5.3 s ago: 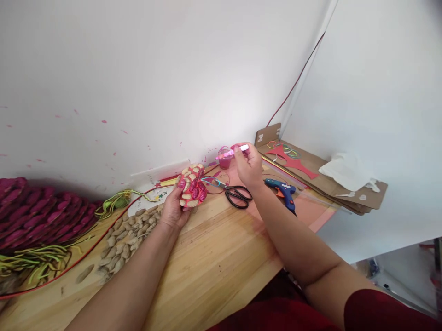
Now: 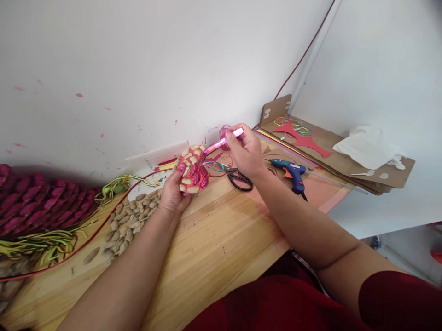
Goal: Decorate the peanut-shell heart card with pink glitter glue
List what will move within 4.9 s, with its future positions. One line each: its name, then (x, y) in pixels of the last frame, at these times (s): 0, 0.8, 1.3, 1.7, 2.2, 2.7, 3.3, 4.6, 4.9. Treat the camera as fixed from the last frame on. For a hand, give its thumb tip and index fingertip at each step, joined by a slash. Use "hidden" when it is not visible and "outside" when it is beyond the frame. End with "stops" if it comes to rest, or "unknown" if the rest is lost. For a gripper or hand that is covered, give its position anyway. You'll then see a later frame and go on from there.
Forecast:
peanut-shell heart card: (194, 169) (193, 169) (194, 169) (193, 169) (194, 169) (193, 170) (191, 168) (200, 168) (205, 172)
pink and white glitter glue brush: (224, 141) (221, 143) (220, 145) (215, 150) (217, 148) (213, 154) (214, 151) (226, 140) (222, 142)
left hand: (188, 161)/(187, 161) (187, 160)/(187, 163) (187, 161)/(185, 162) (187, 162)/(185, 164) (187, 161)/(185, 164) (188, 162)/(184, 165) (188, 161)/(185, 160) (198, 167)/(195, 166) (210, 173)/(202, 177)
right hand: (225, 130)/(225, 136) (220, 134)/(222, 139) (216, 141)/(218, 144) (215, 143)/(216, 146) (214, 144)/(216, 147) (211, 148)/(213, 151) (213, 146)/(215, 149) (223, 134)/(224, 137) (222, 136)/(222, 138)

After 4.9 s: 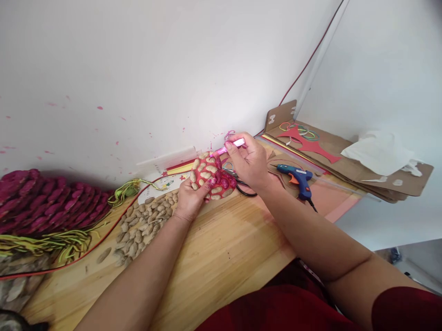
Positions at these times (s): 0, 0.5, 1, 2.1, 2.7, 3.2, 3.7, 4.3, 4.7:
pink and white glitter glue brush: (227, 148) (221, 152) (226, 149) (222, 150) (223, 151) (223, 152) (219, 155) (217, 157) (216, 158)
left hand: (216, 178)/(207, 182) (211, 175)/(208, 171) (212, 176)/(209, 172) (210, 175)/(206, 174) stops
right hand: (227, 142)/(227, 144) (222, 148)/(222, 150) (223, 147)/(222, 149) (223, 148)/(222, 150) (221, 148)/(222, 149) (222, 147)/(225, 149) (218, 154)/(222, 156) (217, 155)/(219, 158) (216, 157)/(217, 160)

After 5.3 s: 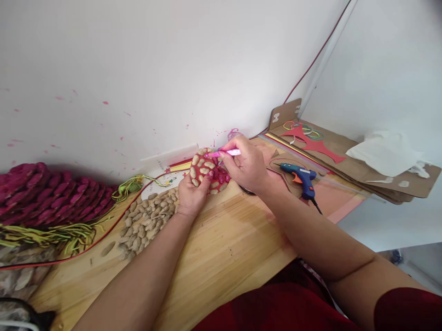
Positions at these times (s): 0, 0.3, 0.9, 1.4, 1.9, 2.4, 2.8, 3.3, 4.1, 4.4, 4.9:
pink and white glitter glue brush: (223, 154) (225, 152) (226, 151) (221, 155) (225, 152) (230, 148) stops
right hand: (222, 153)/(224, 155) (225, 151)/(226, 153) (225, 151)/(226, 153) (221, 154)/(222, 156) (224, 151)/(226, 154) (229, 146)/(232, 148) stops

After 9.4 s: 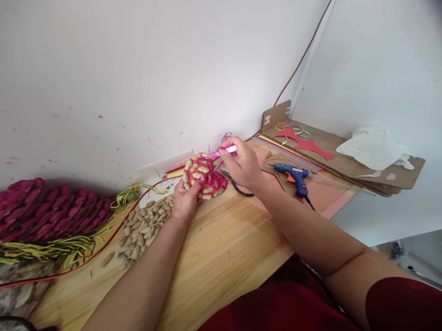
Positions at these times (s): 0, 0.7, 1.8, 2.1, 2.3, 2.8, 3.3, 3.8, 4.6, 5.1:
pink and white glitter glue brush: (221, 153) (219, 156) (219, 156) (219, 156) (218, 157) (218, 157) (218, 157) (216, 158) (225, 148) (236, 133)
right hand: (220, 149)/(221, 152) (218, 152)/(220, 156) (219, 153)/(220, 155) (218, 154)/(219, 156) (217, 155)/(218, 157) (217, 155)/(218, 157) (216, 155)/(217, 157) (216, 155)/(217, 158) (227, 143)/(228, 145) (231, 133)/(235, 135)

